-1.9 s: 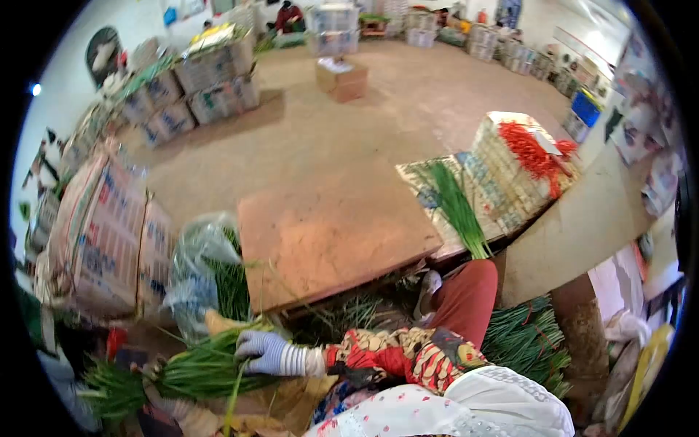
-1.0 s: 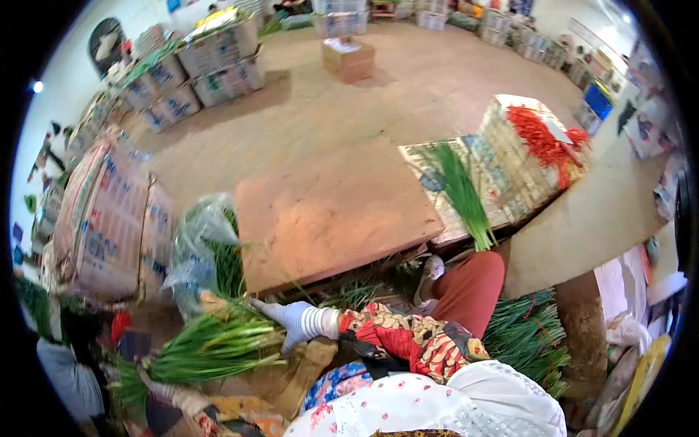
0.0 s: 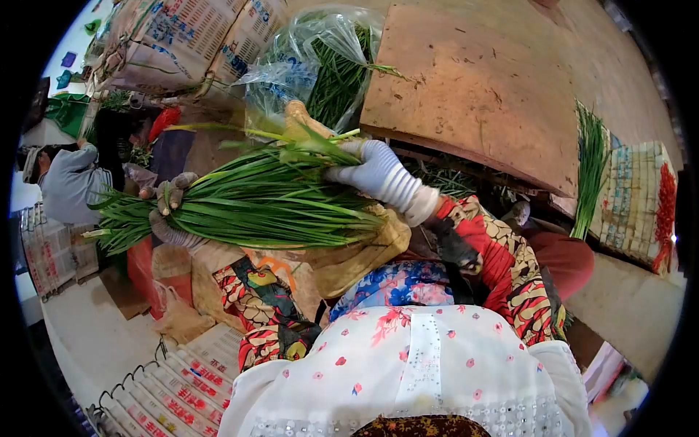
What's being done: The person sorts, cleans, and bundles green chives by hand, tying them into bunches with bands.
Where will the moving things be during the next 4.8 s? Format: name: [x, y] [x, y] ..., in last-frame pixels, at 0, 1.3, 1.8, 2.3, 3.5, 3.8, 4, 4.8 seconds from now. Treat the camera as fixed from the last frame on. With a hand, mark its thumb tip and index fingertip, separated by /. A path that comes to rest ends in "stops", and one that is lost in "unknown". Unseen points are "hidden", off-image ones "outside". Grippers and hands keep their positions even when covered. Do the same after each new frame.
large bunch of green chives: [246, 202] [254, 209] [256, 209] [259, 207] [254, 204] [256, 205] [256, 189] [284, 169]
left hand: [152, 215]/[145, 193] [155, 222]/[148, 198] [156, 225]/[149, 207] [161, 223]/[154, 203] [153, 225]/[146, 200] [153, 221]/[147, 197] [153, 192]/[153, 148] [159, 138]/[176, 104]
right hand: [333, 180]/[332, 157] [422, 200]/[421, 191] [363, 225]/[359, 213] [374, 227]/[372, 209] [372, 246]/[369, 249] [471, 213]/[471, 198] [412, 217]/[415, 135] [400, 196]/[393, 161]

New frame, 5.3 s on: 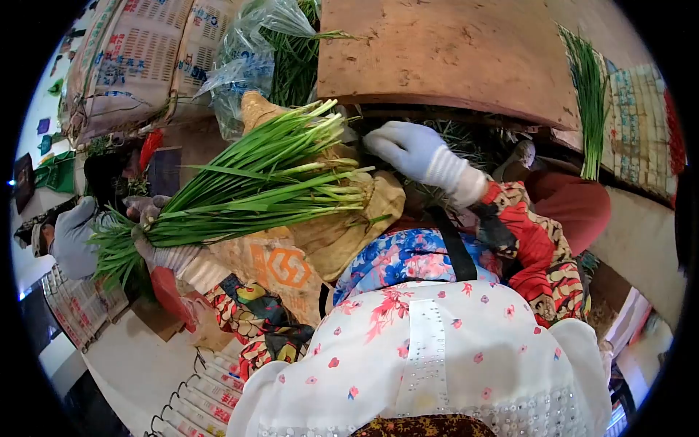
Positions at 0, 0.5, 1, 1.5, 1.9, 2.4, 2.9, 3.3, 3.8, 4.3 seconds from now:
large bunch of green chives: [235, 191] [235, 192] [236, 187] [233, 187] [240, 191] [246, 188] [239, 194] [227, 193] [243, 190] [251, 187]
left hand: [138, 234]/[132, 211] [135, 238]/[142, 232] [137, 238]/[135, 221] [138, 239]/[140, 224] [147, 239]/[145, 227] [156, 238]/[159, 226] [152, 243]/[158, 235] [146, 245]/[150, 233] [155, 232]/[153, 220] [165, 228]/[163, 216]
right hand: [373, 151]/[376, 149] [443, 131]/[432, 126] [388, 146]/[386, 140] [339, 177]/[343, 164] [427, 162]/[423, 159] [342, 158]/[336, 150] [472, 144]/[478, 131] [307, 206]/[298, 177] [361, 165]/[352, 159] [584, 133]/[579, 121]

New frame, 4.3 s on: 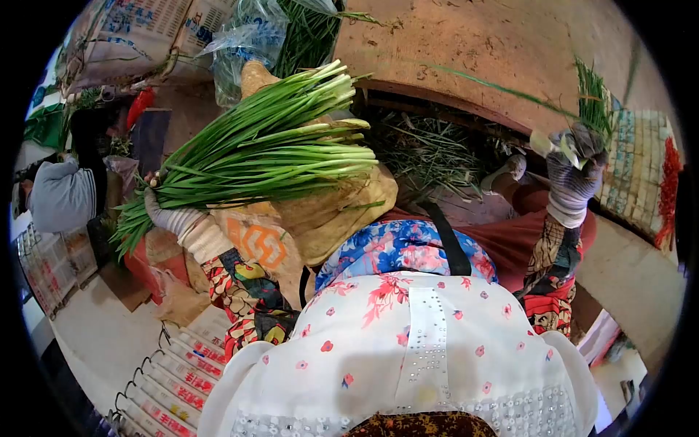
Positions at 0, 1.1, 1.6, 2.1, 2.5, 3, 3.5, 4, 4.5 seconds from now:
large bunch of green chives: [246, 155] [236, 143] [238, 136] [242, 136] [240, 134] [246, 142] [249, 149] [250, 148] [247, 160]
left hand: [149, 188]/[148, 175] [130, 188]/[132, 176] [133, 177]/[136, 167] [143, 173]/[150, 162] [142, 169]/[151, 157] [143, 176]/[149, 170] [143, 185]/[156, 183] [149, 182]/[159, 177] [146, 190]/[147, 179]
right hand: [591, 159]/[587, 148] [525, 153]/[498, 165] [327, 163]/[327, 175] [476, 189]/[458, 177] [363, 167]/[352, 154] [383, 204]/[380, 189] [372, 109]/[373, 92] [356, 114]/[362, 94] [453, 161]/[452, 149]

